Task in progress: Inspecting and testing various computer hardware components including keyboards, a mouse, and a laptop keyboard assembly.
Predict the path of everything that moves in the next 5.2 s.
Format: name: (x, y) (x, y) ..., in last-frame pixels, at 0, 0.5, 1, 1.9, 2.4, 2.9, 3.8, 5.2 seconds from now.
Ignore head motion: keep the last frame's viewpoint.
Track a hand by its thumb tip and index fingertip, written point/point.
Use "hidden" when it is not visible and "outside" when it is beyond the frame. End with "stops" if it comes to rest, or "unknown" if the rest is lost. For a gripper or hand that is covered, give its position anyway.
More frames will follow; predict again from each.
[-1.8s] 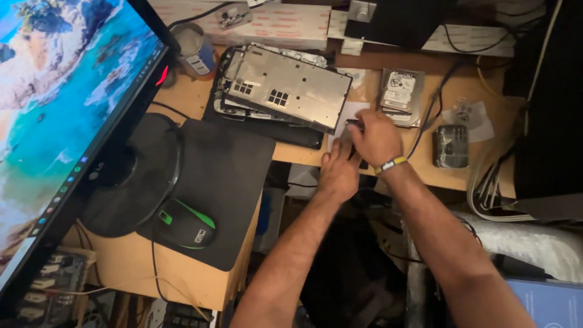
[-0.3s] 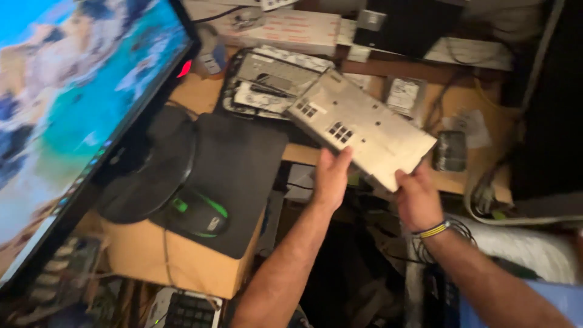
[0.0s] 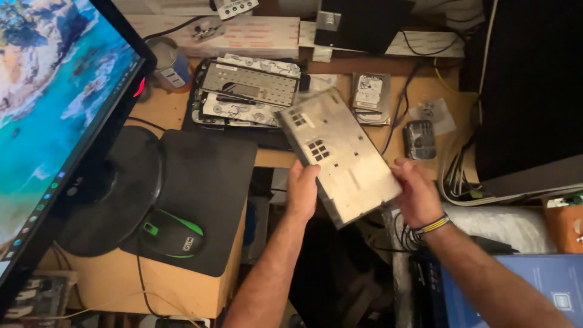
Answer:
silver laptop bottom cover: (340, 155) (377, 126) (378, 110) (388, 100) stops
laptop keyboard with ribbon cable: (250, 85) (250, 85) (250, 85) (250, 85) (250, 85) (250, 85) (256, 98) (283, 118)
bicycle-patterned paper sheet: (248, 102) (248, 102) (248, 102) (248, 102) (248, 102) (248, 102) (238, 106) (262, 126)
left hand: (323, 168)/(319, 152) (358, 161)/(344, 148) (355, 160)/(352, 141) (375, 159)/(360, 139) (296, 164)/(289, 150) (283, 157)/(279, 148) (275, 132)/(276, 135) (261, 137)/(257, 142)
right hand: (407, 163)/(398, 159) (410, 140)/(411, 136) (408, 126)/(406, 124) (403, 123)/(418, 102) (290, 130)/(299, 127) (281, 128)/(292, 124) (293, 121)/(309, 116) (310, 138)/(319, 125)

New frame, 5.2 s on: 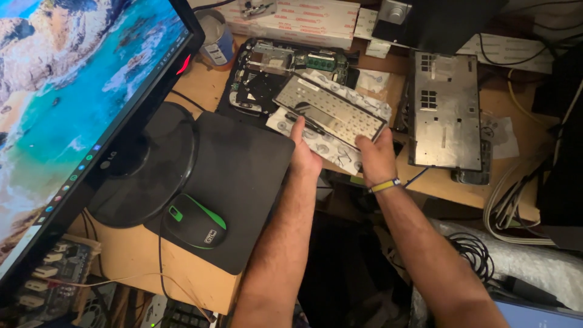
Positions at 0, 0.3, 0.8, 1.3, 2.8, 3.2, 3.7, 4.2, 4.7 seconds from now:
laptop keyboard with ribbon cable: (330, 111) (342, 126) (350, 144) (351, 149) (347, 142) (339, 149) (342, 152) (341, 152) (306, 94)
bicycle-patterned paper sheet: (328, 128) (341, 142) (351, 158) (354, 162) (350, 167) (354, 161) (356, 162) (355, 161) (313, 98)
left hand: (300, 126)/(294, 130) (290, 129)/(292, 128) (295, 143)/(303, 134) (295, 143)/(309, 129) (298, 145)/(320, 128) (296, 141)/(314, 123) (300, 143)/(315, 126) (293, 149)/(306, 132) (281, 127)/(289, 110)
right hand: (354, 136)/(366, 124) (368, 153)/(381, 140) (375, 180)/(389, 164) (380, 186)/(409, 172) (356, 192)/(385, 144) (343, 194)/(369, 151) (387, 182)/(426, 162) (380, 176)/(399, 154) (349, 102)/(362, 77)

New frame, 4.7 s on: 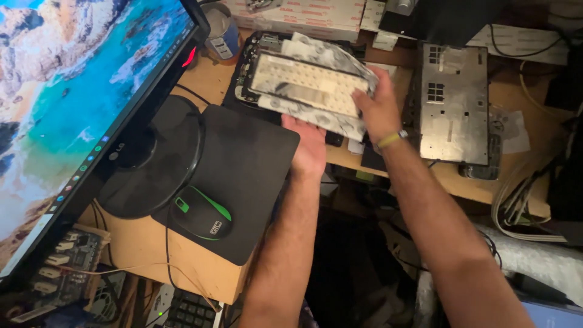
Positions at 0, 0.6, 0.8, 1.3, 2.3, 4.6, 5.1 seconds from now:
laptop keyboard with ribbon cable: (310, 85) (293, 74) (305, 76) stops
bicycle-patterned paper sheet: (316, 89) (298, 78) (307, 83) stops
left hand: (284, 118)/(293, 102) (302, 129)/(295, 116) (330, 156)/(318, 140) (343, 253)/(338, 225) outside outside outside
right hand: (353, 92)/(367, 67) (339, 76)/(361, 44) (339, 108)/(351, 86) (346, 197)/(344, 183) outside outside outside

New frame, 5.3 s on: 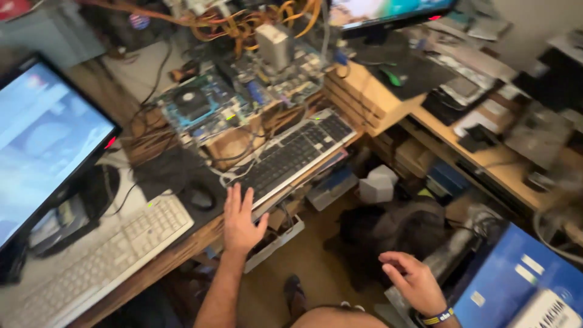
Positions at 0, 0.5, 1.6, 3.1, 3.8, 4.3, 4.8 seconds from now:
right hand: (386, 267)/(381, 256) (344, 198)/(341, 189) (283, 184)/(283, 148) (282, 187)/(275, 158) (318, 131)/(312, 120) (378, 77)/(382, 61) (378, 79)/(379, 68)

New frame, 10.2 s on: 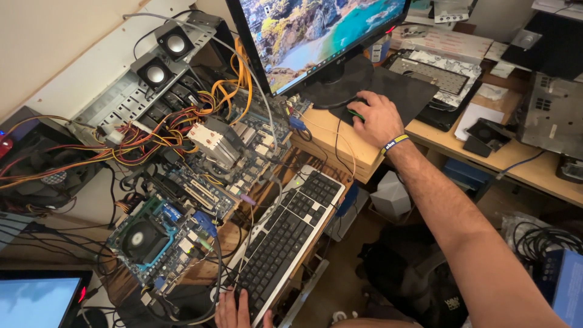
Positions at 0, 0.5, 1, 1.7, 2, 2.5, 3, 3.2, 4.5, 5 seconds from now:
right hand: (357, 118)/(349, 107) (354, 118)/(349, 106) (352, 119)/(349, 104) (352, 118)/(349, 102) (352, 119)/(349, 103) (355, 118)/(350, 106) (357, 117)/(350, 105) (356, 117)/(350, 105) (359, 115)/(363, 94) (369, 231)/(371, 211)

